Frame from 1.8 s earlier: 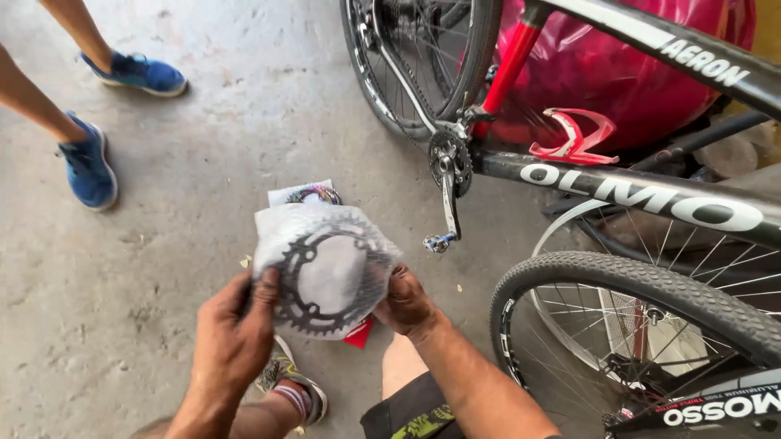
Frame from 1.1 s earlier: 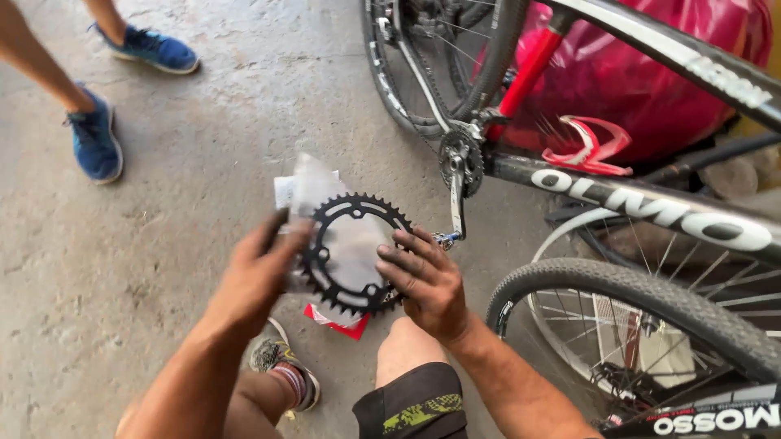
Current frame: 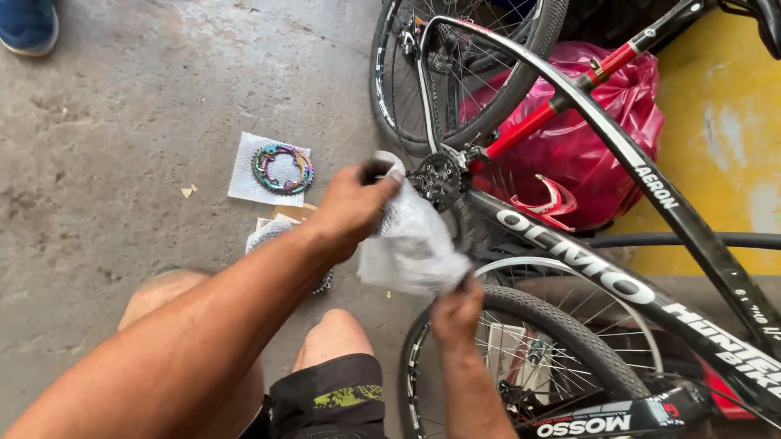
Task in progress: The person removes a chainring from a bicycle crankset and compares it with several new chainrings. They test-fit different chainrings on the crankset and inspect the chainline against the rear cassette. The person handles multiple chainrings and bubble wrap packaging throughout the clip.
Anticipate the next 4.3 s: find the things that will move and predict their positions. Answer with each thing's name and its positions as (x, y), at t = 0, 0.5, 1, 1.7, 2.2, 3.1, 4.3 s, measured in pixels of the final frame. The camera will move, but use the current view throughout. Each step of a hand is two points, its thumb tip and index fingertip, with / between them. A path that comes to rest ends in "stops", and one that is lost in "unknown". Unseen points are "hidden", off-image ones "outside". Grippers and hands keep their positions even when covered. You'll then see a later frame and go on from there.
black chainring: hidden (442, 221) (434, 227) (421, 289) (460, 223) stops
bubble wrap sleeve: (409, 241) (327, 139) (330, 219) (312, 224) stops
left hand: (406, 178)/(398, 170) (322, 148)/(334, 146) (354, 167)/(346, 164) (390, 269)/(394, 268) (442, 208)/(445, 202) (435, 204)/(433, 194) (430, 233)/(423, 226)
right hand: (444, 282)/(445, 259) (481, 246)/(461, 226) (466, 250)/(448, 235) (431, 304)/(436, 300) (461, 264)/(463, 263) (462, 259)/(472, 260) (470, 228)/(484, 216)

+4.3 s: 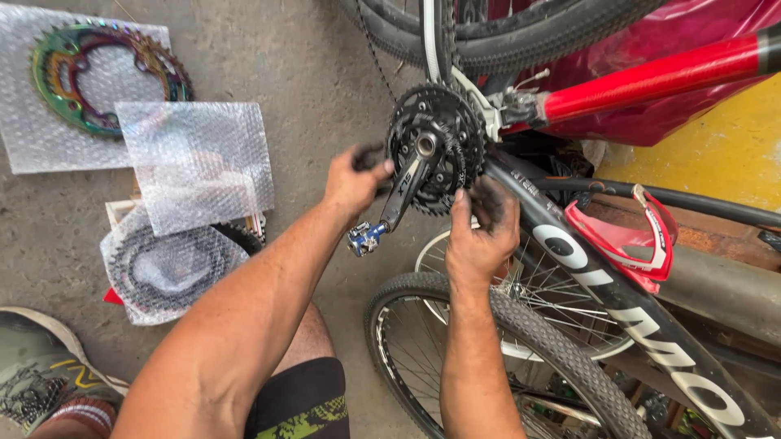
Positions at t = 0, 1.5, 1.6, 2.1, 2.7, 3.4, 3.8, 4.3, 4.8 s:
black chainring: (433, 165) (434, 146) (433, 143) (433, 140) (433, 142) (441, 144) stops
left hand: (393, 165)/(380, 146) (391, 145)/(384, 128) (389, 138)/(384, 122) (386, 132)/(384, 113) (387, 128)/(385, 108) (393, 128)/(394, 108) stops
right hand: (460, 192)/(483, 179) (456, 190)/(470, 184) (454, 188)/(467, 184) (450, 191)/(465, 187) (450, 195)/(464, 194) (455, 198)/(468, 199) (453, 196)/(468, 196) stops

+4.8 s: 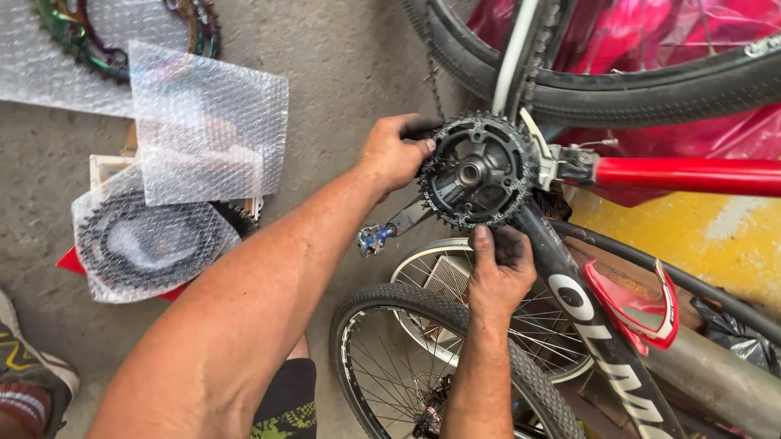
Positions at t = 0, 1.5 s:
left hand: (435, 145)/(437, 125) (445, 148)/(453, 127)

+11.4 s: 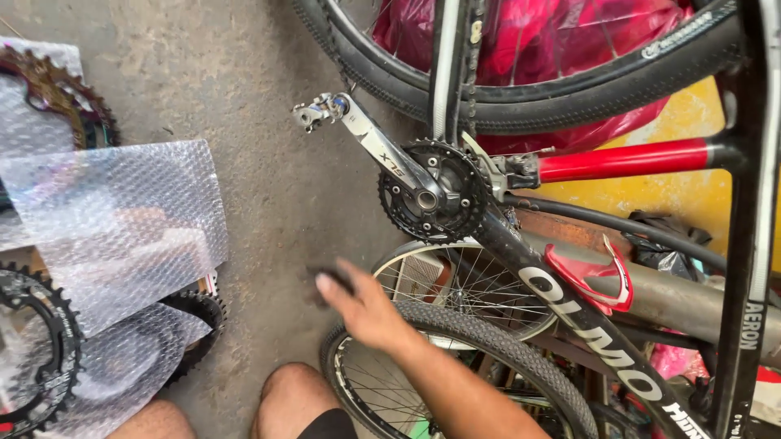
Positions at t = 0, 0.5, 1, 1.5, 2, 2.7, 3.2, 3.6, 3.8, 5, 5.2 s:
black chainring: hidden (51, 314) (99, 291) (298, 376) (347, 398) outside outside outside outside outside outside
black chainring: (122, 366) (122, 366) (122, 366) (122, 366) (131, 327) outside outside outside outside outside outside
bubble wrap sleeve: (127, 366) (127, 366) (127, 366) (127, 366) (138, 326) outside outside outside outside outside outside
right hand: (306, 282)/(317, 267) (367, 406)/(356, 393) (303, 409)/(297, 397) (371, 402)/(342, 377) (380, 404)/(367, 401) outside/(402, 436) outside outside outside outside outside

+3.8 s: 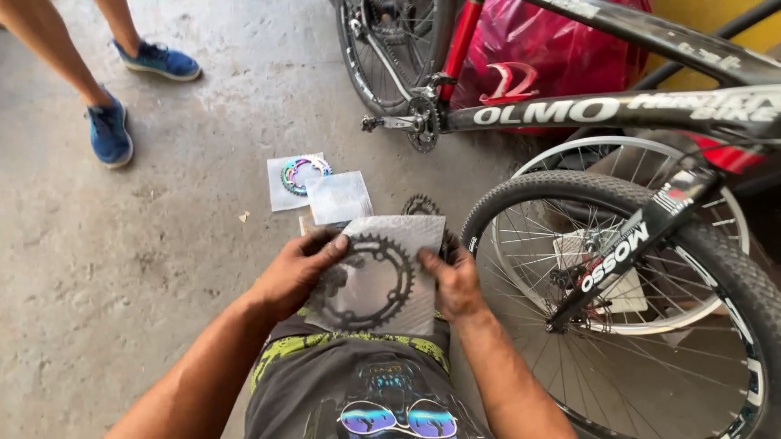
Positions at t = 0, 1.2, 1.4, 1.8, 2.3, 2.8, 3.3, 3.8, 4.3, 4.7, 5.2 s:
black chainring: (426, 217) (358, 226) (355, 231) (369, 232) (357, 252) (355, 254) (393, 238) (388, 230) (392, 235) (390, 228) (381, 217)
black chainring: (364, 282) (294, 291) (285, 298) (297, 291) (306, 285) (312, 281) (230, 227) (289, 198) (314, 234) (320, 235) (327, 237)
bubble wrap sleeve: (376, 274) (308, 280) (302, 284) (321, 272) (326, 275) (321, 274) (350, 254) (352, 267) (341, 263) (339, 261) (343, 255)
left hand: (355, 236)/(354, 238) (254, 269)/(256, 268) (250, 278)/(259, 273) (271, 261)/(274, 252) unknown
right hand: (413, 252)/(421, 242) (363, 240)/(369, 239) (362, 247)/(368, 246) (365, 256)/(374, 247) (356, 276)/(361, 254) (347, 281)/(350, 258) (390, 258)/(395, 253) (383, 246)/(381, 239) (388, 247)/(388, 228) (387, 246)/(384, 231) (390, 229)/(392, 219)

